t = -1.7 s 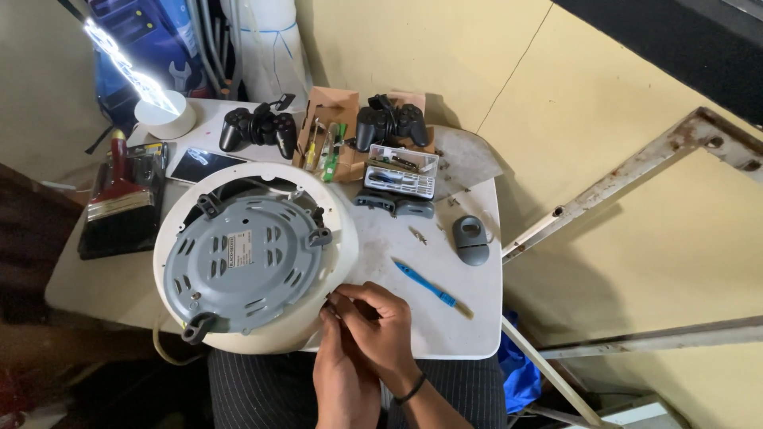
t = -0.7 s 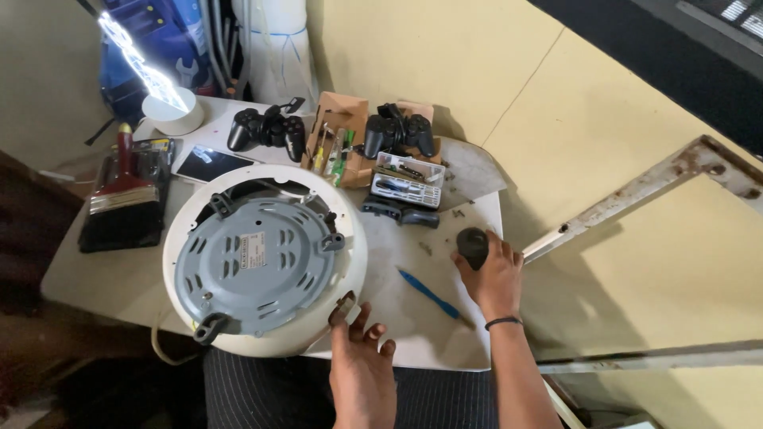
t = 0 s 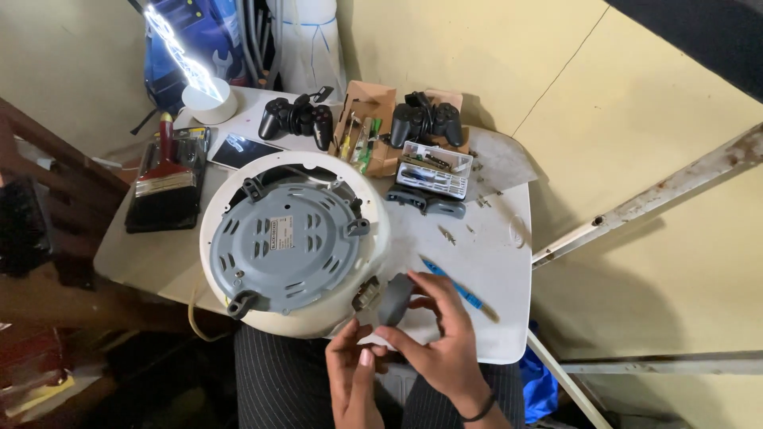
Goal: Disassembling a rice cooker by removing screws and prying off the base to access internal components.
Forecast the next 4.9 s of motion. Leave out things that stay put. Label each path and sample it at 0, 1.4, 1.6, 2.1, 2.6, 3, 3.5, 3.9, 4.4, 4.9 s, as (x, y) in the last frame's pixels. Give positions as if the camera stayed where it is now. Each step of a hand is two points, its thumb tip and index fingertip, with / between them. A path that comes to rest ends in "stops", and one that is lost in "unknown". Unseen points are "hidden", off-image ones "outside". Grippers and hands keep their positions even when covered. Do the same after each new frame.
grey oval control panel cover: (395, 300) (370, 299) (370, 298) (370, 298) (369, 298) (366, 295) (362, 292) (364, 294) (377, 286) (396, 280)
left hand: (365, 350)/(356, 322) (358, 328)/(349, 313) (357, 328)/(347, 311) (359, 323)/(349, 308) (364, 324)/(329, 305) (373, 322)/(326, 300) (371, 305)/(336, 285) (373, 307)/(337, 281) (376, 306)/(339, 280) (376, 306)/(342, 276)
right hand: (383, 327)/(408, 270) (365, 323)/(385, 274) (366, 322)/(385, 274) (366, 319)/(387, 272) (362, 318)/(389, 274) (353, 318)/(384, 272) (361, 313)/(386, 273) (363, 320)/(394, 277) (371, 310)/(394, 280) (373, 312)/(399, 278)

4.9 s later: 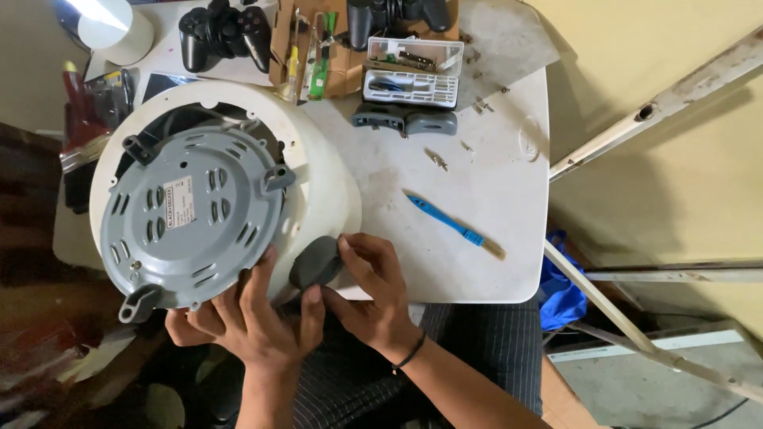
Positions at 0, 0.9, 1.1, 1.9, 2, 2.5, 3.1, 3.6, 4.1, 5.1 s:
grey oval control panel cover: (316, 263) (384, 270) (406, 273) (341, 339) (352, 333) (361, 362) (362, 334) (353, 337) (350, 348) (303, 280)
left hand: (311, 290)/(264, 255) (287, 328)/(270, 262) (286, 324)/(269, 264) (327, 375)/(346, 330) (340, 362)/(363, 351) (333, 355)/(333, 394) (305, 389)/(272, 395) (296, 362)/(279, 343) (285, 362)/(280, 353) (259, 354)/(256, 316)
right hand: (323, 286)/(343, 244) (413, 296)/(360, 270) (448, 283)/(371, 287) (343, 374)/(386, 333) (352, 377)/(398, 339) (362, 416)/(395, 368) (408, 332)/(411, 318) (389, 351)/(381, 328) (388, 365)/(386, 332) (295, 314)/(317, 262)

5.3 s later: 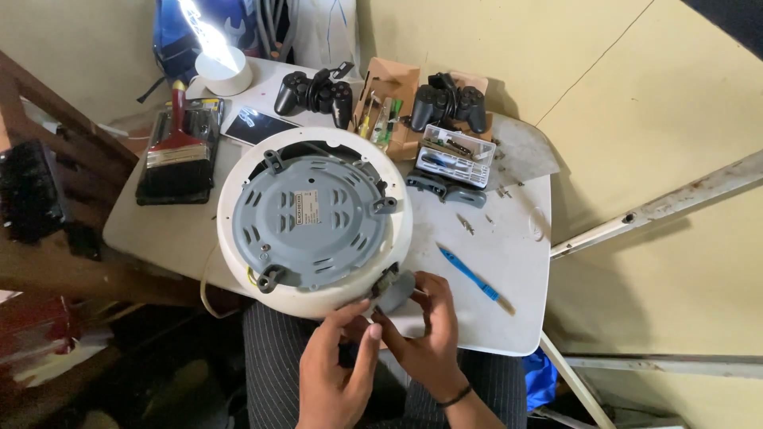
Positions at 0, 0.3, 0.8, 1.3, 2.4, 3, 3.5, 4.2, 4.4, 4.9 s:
grey oval control panel cover: (396, 293) (400, 314) (370, 360) (379, 353) (399, 304) (409, 303) (408, 300) (407, 313) (404, 311) (411, 303)
small green circuit board with wires: (385, 281) (385, 281) (386, 282) (386, 281) (402, 283) (406, 284) hidden hidden hidden hidden
left hand: (376, 329)/(368, 303) (382, 335)/(381, 328) (334, 344)/(343, 367) (351, 361)/(355, 362) (396, 321)/(372, 292) (400, 320)/(380, 297) (409, 312)/(385, 297) (383, 311)/(388, 300) (382, 310)/(392, 301) (369, 305)/(402, 303)
right hand: (381, 321)/(407, 278) (398, 341)/(417, 301) (381, 291)/(379, 287) (402, 276)/(390, 275) (421, 289)/(412, 282) (425, 281)/(410, 279) (425, 286)/(408, 273) (421, 307)/(406, 277) (417, 302)/(407, 278) (417, 280)/(408, 267)

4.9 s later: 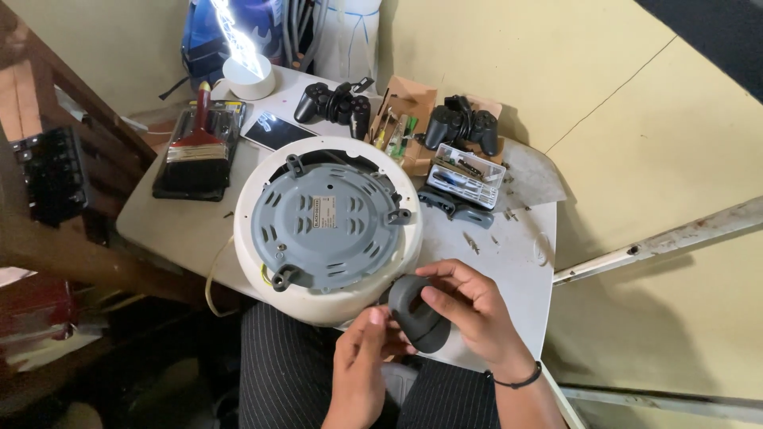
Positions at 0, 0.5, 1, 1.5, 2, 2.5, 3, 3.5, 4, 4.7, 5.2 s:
grey oval control panel cover: (418, 313) (428, 289) (406, 290) (410, 299) (404, 295) (413, 294) (415, 297) (415, 305) (415, 303) (409, 299) (435, 296)
left hand: (377, 311)/(409, 314) (396, 307)/(411, 309) (386, 313)/(407, 309) (387, 313)/(407, 313) (398, 317)/(405, 323) (404, 317)/(410, 305) (405, 320)/(411, 306) (402, 318)/(402, 322) (402, 315)/(408, 318) (409, 331)/(398, 316) (382, 320)/(396, 312)
right hand: (426, 291)/(417, 278) (443, 269)/(443, 260) (423, 274)/(426, 260) (437, 274)/(432, 266) (431, 269)/(425, 264) (422, 309)/(422, 288) (427, 310)/(431, 278) (435, 293)/(428, 270) (433, 298)/(427, 265) (415, 314)/(418, 267) (448, 298)/(437, 268)

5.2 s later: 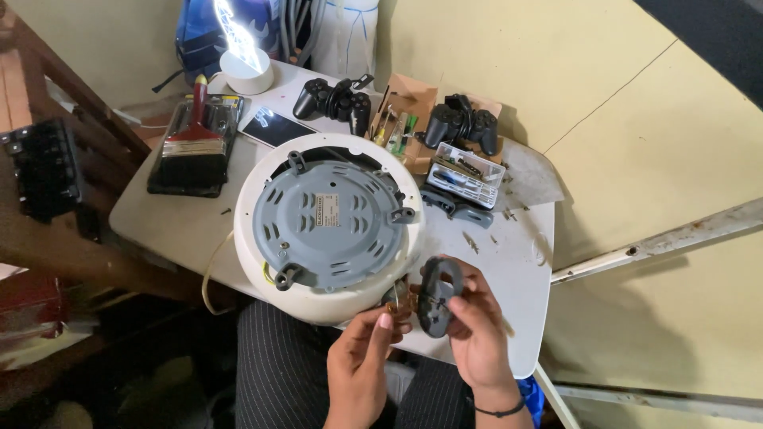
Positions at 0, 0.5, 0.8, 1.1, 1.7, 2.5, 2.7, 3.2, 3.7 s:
grey oval control panel cover: (439, 296) (436, 299) (431, 290) (431, 295) (429, 299) (426, 308) (429, 301) (434, 296) (425, 292)
small green circuit board with wires: (397, 307) (402, 308) (413, 297) (428, 291) (415, 298) (409, 301) (409, 300) (419, 294) (419, 288)
left hand: (385, 319)/(399, 311) (406, 325)/(397, 324) (425, 318)/(416, 316) (416, 316)/(421, 304) (408, 334)/(401, 323) (411, 338)/(406, 314) (404, 326)/(404, 311) (410, 316)/(416, 299) (408, 302)/(417, 292)
right hand: (452, 297)/(441, 268) (461, 297)/(436, 265) (451, 305)/(440, 269) (452, 300)/(438, 275) (434, 296)/(454, 256) (430, 302)/(427, 308) (429, 298)/(427, 305) (439, 295)/(438, 307) (443, 288)/(444, 299)

